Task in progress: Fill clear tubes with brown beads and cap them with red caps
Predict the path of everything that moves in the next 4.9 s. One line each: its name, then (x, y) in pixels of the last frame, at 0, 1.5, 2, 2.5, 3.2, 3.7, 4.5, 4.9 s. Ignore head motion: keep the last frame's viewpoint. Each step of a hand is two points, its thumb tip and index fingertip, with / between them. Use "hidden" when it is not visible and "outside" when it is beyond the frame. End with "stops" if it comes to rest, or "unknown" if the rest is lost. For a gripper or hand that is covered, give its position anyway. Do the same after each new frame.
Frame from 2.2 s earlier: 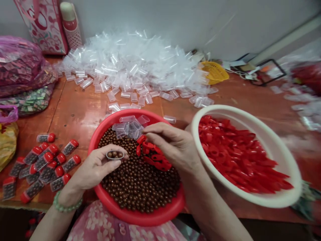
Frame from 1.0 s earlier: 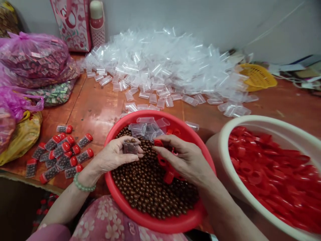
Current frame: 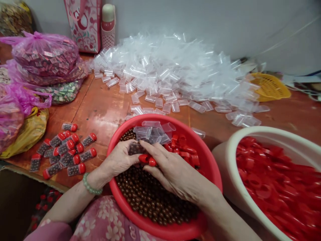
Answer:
red plastic cap: (148, 160) (147, 148) (146, 150) (147, 148) (152, 141) (143, 141) (138, 139) (139, 142)
left hand: (156, 159)/(146, 151) (151, 157)/(148, 148) (150, 159)/(146, 150) (138, 147)/(147, 145) (142, 155)/(151, 148) (144, 158)/(150, 154) (145, 154)/(147, 154) (147, 157)/(147, 159)
right hand: (144, 163)/(137, 143) (155, 150)/(148, 144) (150, 151)/(148, 148) (149, 155)/(145, 149) (156, 140)/(151, 134) (148, 141)/(141, 137) (144, 140)/(138, 136) (137, 156)/(137, 140)

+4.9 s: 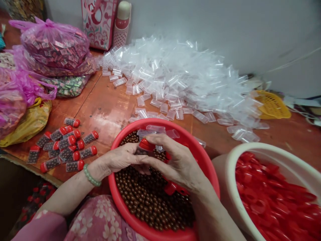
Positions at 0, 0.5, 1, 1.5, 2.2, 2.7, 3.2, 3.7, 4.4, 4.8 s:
clear plastic tube of brown beads: (143, 151) (139, 150) (140, 153) (140, 150) (135, 154) (136, 165) (83, 144) stops
red plastic cap: (146, 145) (141, 144) (141, 146) (143, 144) (140, 142) (111, 143) (89, 144) stops
clear plastic tube of brown beads: hidden hidden hidden hidden hidden hidden hidden (147, 134) (158, 163) (146, 161)
left hand: (156, 161)/(152, 163) (152, 157)/(155, 160) (152, 159)/(151, 163) (153, 155)/(150, 156) (142, 137)/(147, 149) (134, 143)/(142, 162) (90, 142)/(89, 135) (142, 137)/(146, 135) (158, 164)/(161, 149) (139, 144)/(139, 131)
right hand: (142, 158)/(144, 143) (132, 160)/(136, 139) (135, 159)/(135, 140) (133, 159)/(139, 135) (128, 158)/(136, 134) (125, 168)/(129, 145) (152, 146)/(154, 149) (151, 133)/(148, 133) (168, 181)/(152, 149) (147, 167)/(140, 161)

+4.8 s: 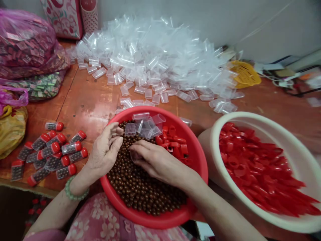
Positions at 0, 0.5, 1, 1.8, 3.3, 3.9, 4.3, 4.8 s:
clear plastic tube of brown beads: (134, 153) (122, 156) (128, 159) (134, 158) (126, 153) (121, 150) (118, 148) (124, 151)
red plastic cap: hidden hidden hidden hidden (157, 144) (141, 149) (145, 146) (134, 149)
left hand: (123, 139)/(121, 125) (120, 136)/(124, 126) (123, 148)/(128, 134) (143, 167)/(143, 141) (142, 168)/(139, 147) (141, 161)/(134, 150) (138, 153)/(130, 150) (133, 164)/(135, 153)
right hand: (137, 160)/(129, 155) (128, 167)/(119, 165) (130, 168)/(119, 154) (141, 167)/(129, 149) (162, 142)/(156, 132) (148, 145)/(142, 136) (148, 148)/(151, 143) (141, 159)/(130, 146)

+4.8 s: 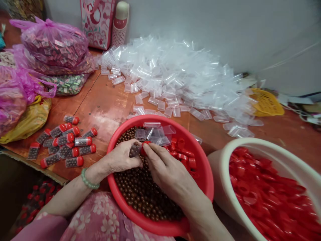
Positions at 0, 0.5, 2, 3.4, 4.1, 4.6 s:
red plastic cap: (144, 149) (158, 149) (150, 148) (142, 140) (144, 145) (139, 140)
left hand: (142, 163)/(145, 153) (140, 165)/(149, 156) (144, 164)/(149, 160) (148, 157)/(151, 156) (149, 160)/(144, 160) (150, 154)/(148, 154)
right hand: (150, 160)/(142, 145) (155, 150)/(154, 143) (151, 151)/(148, 142) (144, 145)/(143, 140) (145, 149)/(143, 147) (131, 156)/(136, 133)

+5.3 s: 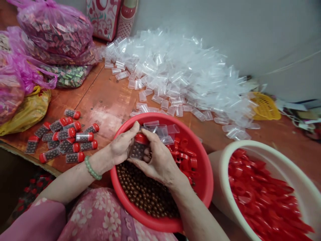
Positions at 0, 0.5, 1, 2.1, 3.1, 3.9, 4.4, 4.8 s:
clear plastic tube of brown beads: (138, 150) (138, 152) hidden (72, 143) stops
red plastic cap: (141, 139) (140, 142) hidden (74, 150) stops
clear plastic tube of brown beads: hidden hidden (173, 137) (139, 127) (142, 159) (144, 154) (150, 158) (148, 154)
left hand: (142, 124)/(149, 144) (140, 134)/(148, 143) unknown
right hand: (131, 156)/(139, 130) (134, 156)/(138, 134) (166, 139)/(165, 129) (145, 133)/(142, 135) (146, 168)/(134, 152) (159, 175)/(158, 166) (181, 153)/(180, 151) (179, 150)/(177, 152)

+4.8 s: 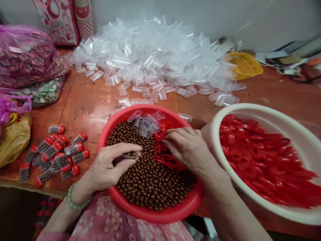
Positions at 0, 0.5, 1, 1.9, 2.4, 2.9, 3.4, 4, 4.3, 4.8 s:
clear plastic tube of brown beads: (128, 155) (126, 150) (121, 148) (124, 145) (126, 148) stops
red plastic cap: (160, 136) (150, 145) (141, 157) (142, 147) (146, 143) (139, 150) (146, 142) (134, 141) (137, 142) (137, 140)
left hand: (132, 155)/(140, 144) (137, 156)/(134, 147) (135, 153)/(130, 148) (135, 157)/(133, 142) (130, 166)/(135, 141) (137, 154)/(136, 147) (138, 155)/(139, 150) (141, 159)/(141, 154) (139, 156)/(138, 151) (138, 156)/(141, 148)
right hand: (165, 139)/(165, 141) (150, 149)/(145, 141) (139, 164)/(136, 154) (141, 151)/(138, 143) (146, 148)/(147, 139) (137, 154)/(139, 147) (142, 148)/(142, 139) (134, 144)/(133, 138) (138, 144)/(136, 139) (138, 142)/(136, 135)

